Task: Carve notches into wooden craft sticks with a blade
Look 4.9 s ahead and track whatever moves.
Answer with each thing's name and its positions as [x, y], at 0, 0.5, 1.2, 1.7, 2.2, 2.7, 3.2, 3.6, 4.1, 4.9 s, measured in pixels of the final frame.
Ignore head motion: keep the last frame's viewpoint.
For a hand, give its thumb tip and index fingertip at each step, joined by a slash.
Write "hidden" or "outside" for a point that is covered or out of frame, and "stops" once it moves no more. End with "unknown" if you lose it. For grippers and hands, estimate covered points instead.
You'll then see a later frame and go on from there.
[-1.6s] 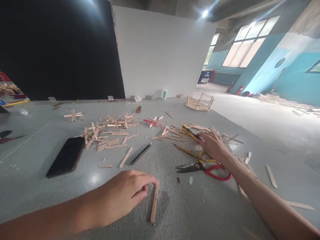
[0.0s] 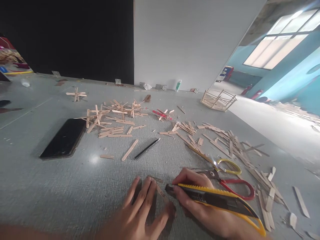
notched wooden craft stick: [161, 193] [164, 195] [163, 195] [163, 194] [164, 194] [164, 194] [166, 199] stops
yellow and black utility knife: [215, 202] [214, 212] [212, 213] [213, 212] [212, 213] [209, 215] [211, 221] [210, 228] [213, 221] [208, 221]
left hand: [157, 226]/[168, 202] [160, 227]/[168, 200] [163, 227]/[169, 198] [163, 227]/[169, 198] [162, 224]/[169, 197] [161, 223]/[169, 197] [157, 216]/[165, 194] [155, 213]/[163, 194] [158, 215]/[160, 199] [157, 213]/[157, 197]
right hand: [172, 188]/[176, 192] [171, 191]/[173, 198] [171, 191]/[171, 198] [171, 191]/[171, 197] [172, 191]/[171, 199] [168, 187]/[172, 201] [167, 189]/[173, 203] [170, 195]/[172, 206] [170, 192]/[168, 197] [170, 192]/[171, 204]

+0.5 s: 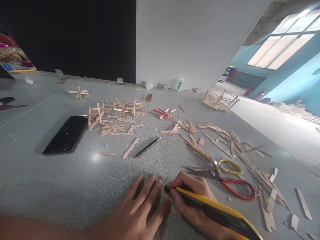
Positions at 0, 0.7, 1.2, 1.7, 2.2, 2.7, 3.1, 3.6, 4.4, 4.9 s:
yellow and black utility knife: [215, 210] [213, 211] [213, 210] [213, 210] [209, 213] [211, 219] [210, 225] [213, 218] [209, 218] [212, 215]
left hand: [160, 224]/[168, 198] [163, 224]/[169, 196] [162, 223]/[169, 196] [162, 221]/[170, 195] [161, 220]/[170, 195] [157, 213]/[165, 192] [155, 210]/[163, 192] [158, 212]/[160, 197] [158, 210]/[157, 194] [158, 212]/[158, 194]
right hand: [171, 189]/[173, 196] [172, 189]/[171, 196] [172, 189]/[171, 195] [172, 189]/[172, 196] [169, 184]/[173, 199] [168, 187]/[173, 201] [170, 193]/[172, 204] [171, 190]/[169, 195] [170, 190]/[172, 202] [171, 188]/[170, 196]

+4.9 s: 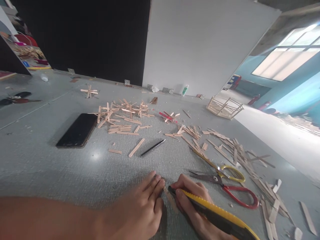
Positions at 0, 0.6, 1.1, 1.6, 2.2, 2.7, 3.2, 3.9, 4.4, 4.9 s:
yellow and black utility knife: [216, 213] [212, 211] [212, 213] [211, 216] [216, 220] [213, 216] [211, 217] [219, 217] [214, 216] [212, 223]
right hand: [176, 187]/[173, 197] [173, 186]/[171, 196] [173, 188]/[169, 194] [171, 186]/[176, 200] [173, 193]/[175, 202] [170, 192]/[171, 196] [171, 189]/[172, 199] [173, 192]/[174, 201] [172, 191]/[171, 197] [169, 192]/[178, 205]

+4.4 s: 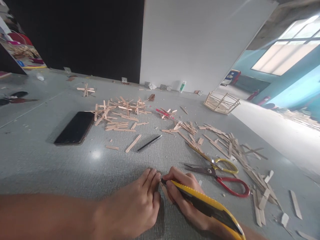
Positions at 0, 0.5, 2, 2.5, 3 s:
yellow and black utility knife: [205, 203] [203, 211] [200, 215] [203, 216] hidden
right hand: [166, 182]/[166, 188] [164, 184]/[172, 195] [164, 185]/[169, 197] [166, 185]/[172, 199] unknown

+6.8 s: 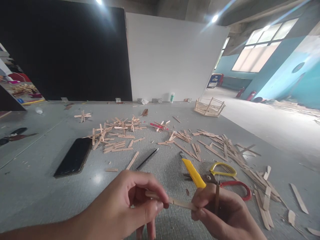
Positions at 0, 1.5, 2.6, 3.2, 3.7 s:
notched wooden craft stick: [173, 201] [172, 199] [161, 190] [161, 189] [160, 192]
thin wooden craft stick: [217, 198] [206, 189] [164, 196] [162, 191] [160, 188]
left hand: [167, 204]/[165, 204] [164, 196]/[164, 203] [156, 188]/[151, 202] [158, 185]/[152, 199] [162, 188]/[151, 200]
right hand: [190, 203]/[195, 213] [192, 190]/[188, 200] [181, 203]/[168, 186] [188, 198]/[168, 177] [184, 197]/[170, 188]

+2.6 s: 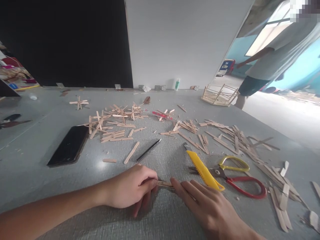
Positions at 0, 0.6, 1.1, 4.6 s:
thin wooden craft stick: [166, 188] [164, 184] [162, 181] hidden
left hand: [158, 182]/[152, 198] [160, 179]/[154, 194] [165, 183]/[152, 195] [157, 182]/[150, 196]
right hand: [187, 201]/[172, 181] [194, 194]/[172, 171] [189, 191]/[173, 182] [184, 191]/[174, 197]

